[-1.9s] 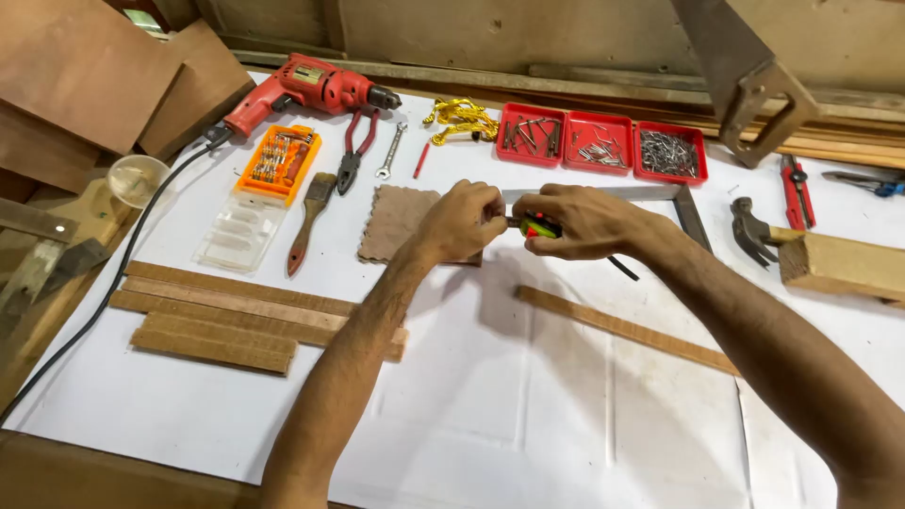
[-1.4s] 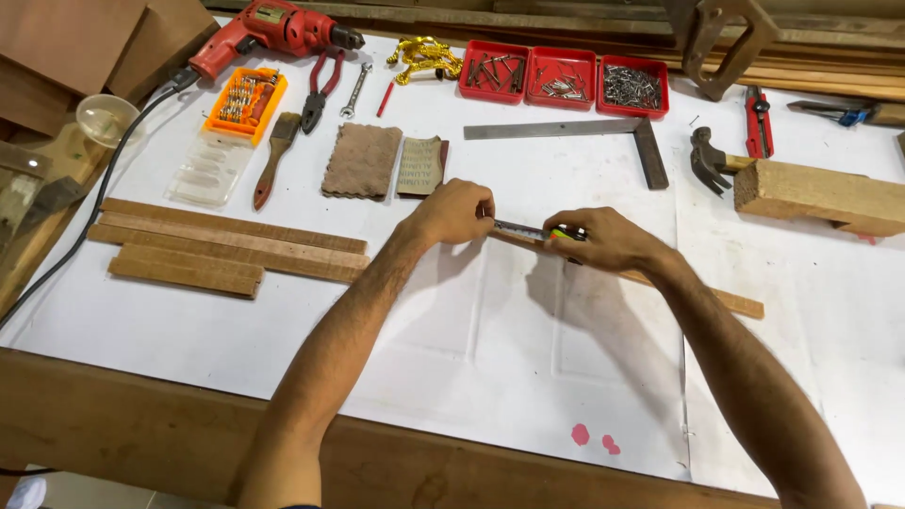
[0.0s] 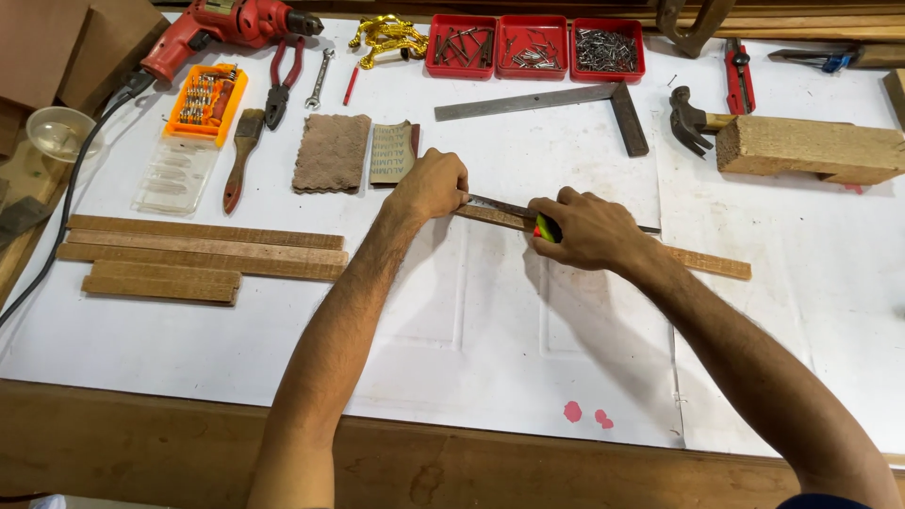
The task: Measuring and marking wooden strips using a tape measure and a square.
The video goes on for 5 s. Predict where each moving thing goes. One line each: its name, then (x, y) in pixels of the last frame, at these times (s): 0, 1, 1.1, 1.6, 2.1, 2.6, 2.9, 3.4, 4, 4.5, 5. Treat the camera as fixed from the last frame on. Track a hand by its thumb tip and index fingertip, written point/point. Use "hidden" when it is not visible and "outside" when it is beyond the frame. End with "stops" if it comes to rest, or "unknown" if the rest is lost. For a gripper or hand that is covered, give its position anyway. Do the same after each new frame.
black and green tape measure: (546, 228) (568, 237) (578, 235) (570, 214) (591, 223) (595, 222) (607, 221) (645, 224) (647, 224) (616, 213) (622, 240)
long thin wooden strip: (605, 239) (615, 248) (614, 242) (614, 230) (613, 231) (612, 211) (616, 213) (610, 186) (567, 185) (498, 134) (474, 102)
left hand: (466, 200)/(461, 197) (509, 233)/(505, 219) (507, 229)/(505, 218) (509, 223)/(503, 207) (511, 220)/(505, 203) (510, 218)/(511, 203) (512, 203)/(515, 194) (513, 201)/(516, 194) (514, 173)/(517, 152) (564, 173)/(562, 181) (504, 127)/(511, 132)
right hand: (534, 243)/(531, 217) (552, 253)/(551, 220) (563, 248)/(561, 220) (553, 227)/(562, 211) (569, 220)/(573, 212) (568, 228)/(574, 212) (583, 228)/(588, 213) (625, 221)/(625, 206) (627, 210)/(624, 208) (615, 173)/(598, 195) (608, 211)/(591, 208)

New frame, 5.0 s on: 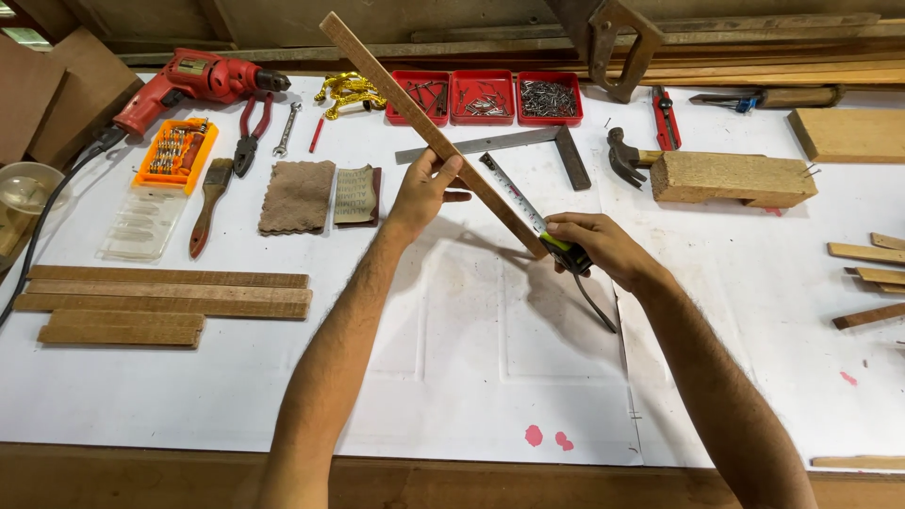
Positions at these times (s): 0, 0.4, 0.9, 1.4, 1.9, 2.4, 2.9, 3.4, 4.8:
black and green tape measure: (568, 253) (568, 254) (567, 252) (595, 213) (584, 179) (575, 183) (546, 202) (539, 207) (538, 192)
long thin wooden strip: (436, 139) (444, 150) (434, 129) (436, 130) (444, 137) (444, 143) (454, 145) (448, 152) (469, 94)
left hand: (458, 156)/(466, 162) (465, 166)/(472, 167) (480, 181)/(479, 169) (480, 185)/(480, 175) (485, 194)/(484, 183) (491, 205)/(486, 184) (501, 218)/(496, 193) (498, 227)/(496, 198) (510, 187)/(514, 170)
right hand: (554, 227)/(541, 226) (550, 235)/(544, 232) (554, 233)/(549, 223) (573, 220)/(579, 210) (568, 182)/(582, 177) (554, 182)/(570, 175) (529, 201)/(545, 191) (517, 216)/(537, 207) (520, 198)/(532, 188)

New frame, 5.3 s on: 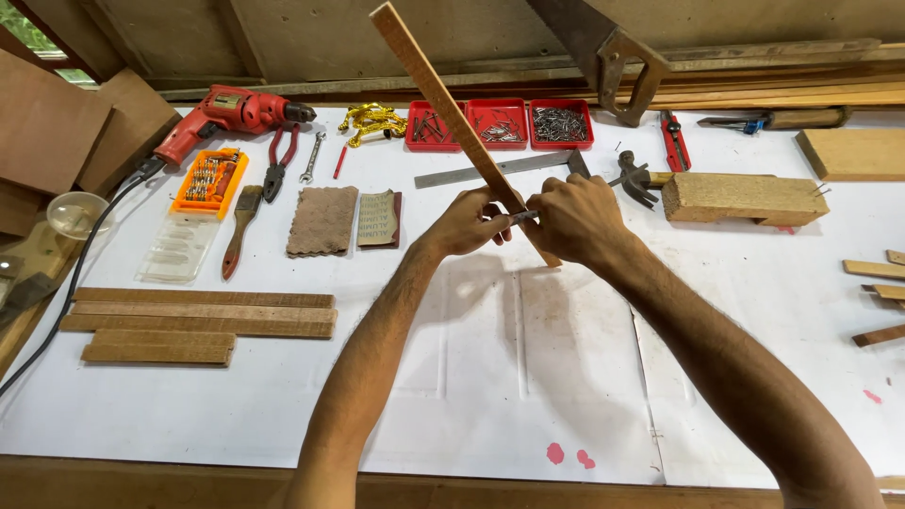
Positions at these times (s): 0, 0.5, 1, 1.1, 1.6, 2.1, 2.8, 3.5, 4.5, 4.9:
black and green tape measure: (542, 213) (531, 217) (526, 230) (530, 226) (589, 270) (578, 278) (605, 292) (537, 257) (311, 227) (305, 221)
long thin wooden strip: (468, 139) (458, 159) (453, 176) (463, 175) (470, 192) (491, 234) (562, 270) (589, 268) (588, 275) (588, 275)
left hand: (513, 218)/(522, 208) (507, 221)/(515, 210) (499, 235)/(503, 226) (496, 234)/(500, 232) (480, 214)/(487, 225) (478, 242)/(476, 257) (520, 271)/(526, 267) (450, 250)/(458, 231) (282, 206)/(286, 208) (276, 203)/(282, 207)
right hand: (524, 217)/(539, 218) (525, 224)/(531, 217) (512, 239)/(520, 231) (526, 231)/(527, 227) (563, 252)/(564, 247) (556, 280)/(551, 274) (583, 285)/(579, 282) (510, 247)/(512, 243) (319, 167)/(312, 162) (321, 169)/(312, 167)

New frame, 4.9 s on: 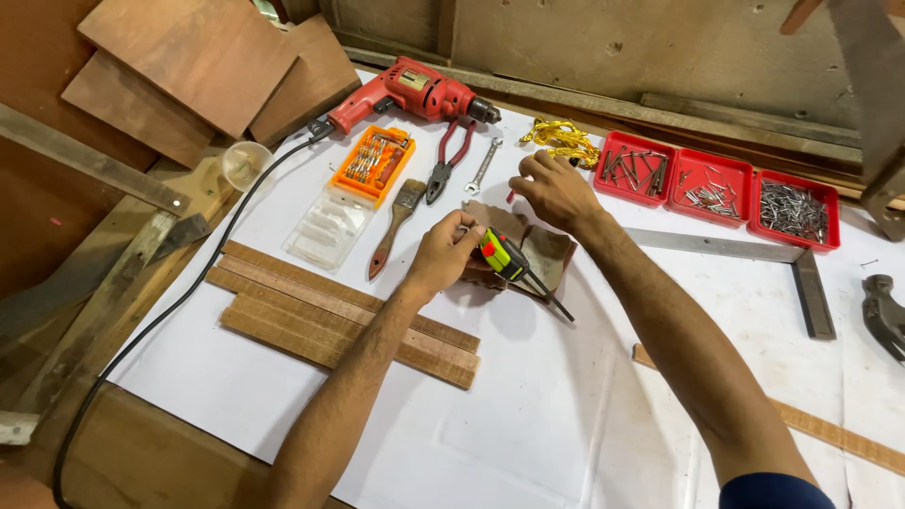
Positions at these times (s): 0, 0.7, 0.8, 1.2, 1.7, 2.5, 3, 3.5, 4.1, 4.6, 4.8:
black and green tape measure: (502, 256) (496, 245) (497, 242) (588, 275) (761, 390) (821, 411) (823, 419) (847, 446) (858, 459) (866, 471) (870, 472)
red pencil: (513, 192) (492, 202) (490, 195) (601, 230) (744, 361) hidden hidden hidden (843, 412) (861, 419) (865, 427)
left hand: (481, 229)/(480, 231) (473, 218)/(475, 222) (477, 216)/(480, 220) (560, 245)/(563, 251) (638, 324)/(633, 327) (669, 348)/(665, 341) (678, 372)/(667, 351) (677, 370)/(667, 351) (733, 397)/(735, 376) (765, 402)/(761, 396) (757, 401)/(763, 399)
right hand: (525, 195)/(515, 188) (509, 204)/(499, 195) (512, 201)/(497, 188) (585, 254)/(590, 234) (737, 415)/(713, 362) (796, 423)/(783, 393) (801, 434)/(791, 404) (821, 463)/(825, 414) (818, 472)/(827, 419) (819, 484)/(834, 429) (824, 502)/(840, 419)

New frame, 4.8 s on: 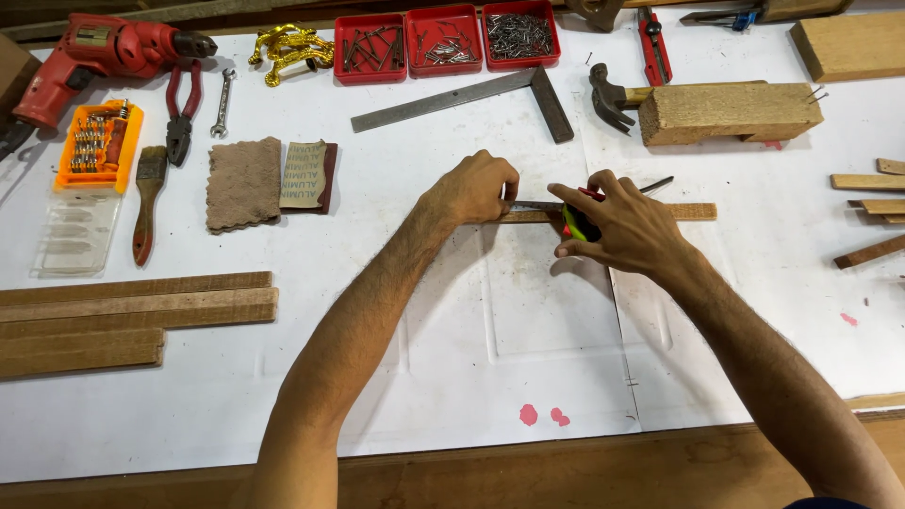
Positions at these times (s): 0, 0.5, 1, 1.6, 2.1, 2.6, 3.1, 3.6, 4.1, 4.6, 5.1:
black and green tape measure: (580, 222) (573, 229) (572, 210) (571, 208) (570, 209) (570, 208) (579, 219) (578, 211) (449, 156) (377, 163) (368, 165)
red pencil: (590, 192) (553, 190) (561, 195) (559, 195) (560, 198) (560, 198) (599, 174) (595, 185) (463, 130) (413, 141) (565, 90)
left hand: (499, 209)/(504, 205) (501, 208)/(507, 204) (504, 206)/(517, 198) (506, 209)/(517, 200) (506, 209)/(517, 200) (507, 209)/(516, 200) (506, 207)/(517, 199) (517, 201)/(518, 197) (441, 167)/(433, 153) (372, 161)/(371, 142) (478, 196)/(483, 172)
right hand: (555, 260)/(554, 192) (544, 185)/(545, 187) (541, 200)/(547, 195) (542, 202)/(544, 198) (543, 205)/(544, 199) (543, 204)/(543, 199) (576, 169)/(567, 168) (562, 241)/(584, 196) (433, 180)/(459, 147) (397, 172)/(402, 142) (520, 133)/(548, 111)

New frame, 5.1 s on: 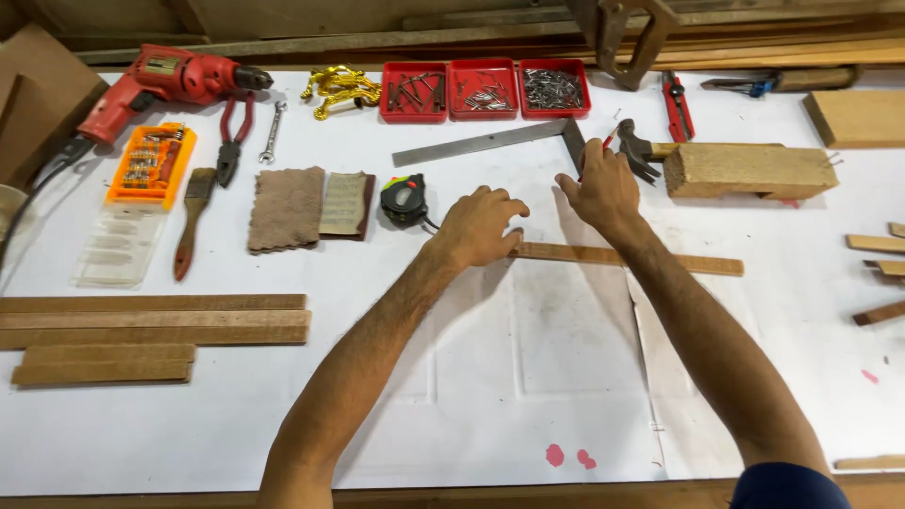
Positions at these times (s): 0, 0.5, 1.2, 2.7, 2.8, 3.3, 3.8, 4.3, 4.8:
long thin wooden strip: (619, 257) (636, 251) (638, 283) (633, 264) (634, 260) stops
red pencil: (605, 146) (650, 140) (804, 167) (623, 235) (628, 234) (630, 232) (629, 233) (612, 247) (610, 261)
metal try square: (513, 136) (526, 146) (648, 197) (549, 315) (557, 315) (564, 313) stops
left hand: (516, 241)/(522, 218) (544, 258)/(536, 244) (713, 191)/(691, 193) (537, 280)/(561, 245) (540, 274)/(562, 247) (559, 268)/(567, 239) stops
right hand: (557, 182)/(588, 164) (612, 148)/(634, 144) (728, 172)/(767, 147) (595, 280)/(592, 253) (598, 275)/(595, 253) (593, 267)/(596, 251) (593, 270)/(595, 235) (599, 244)/(596, 242) (593, 259)/(589, 255)

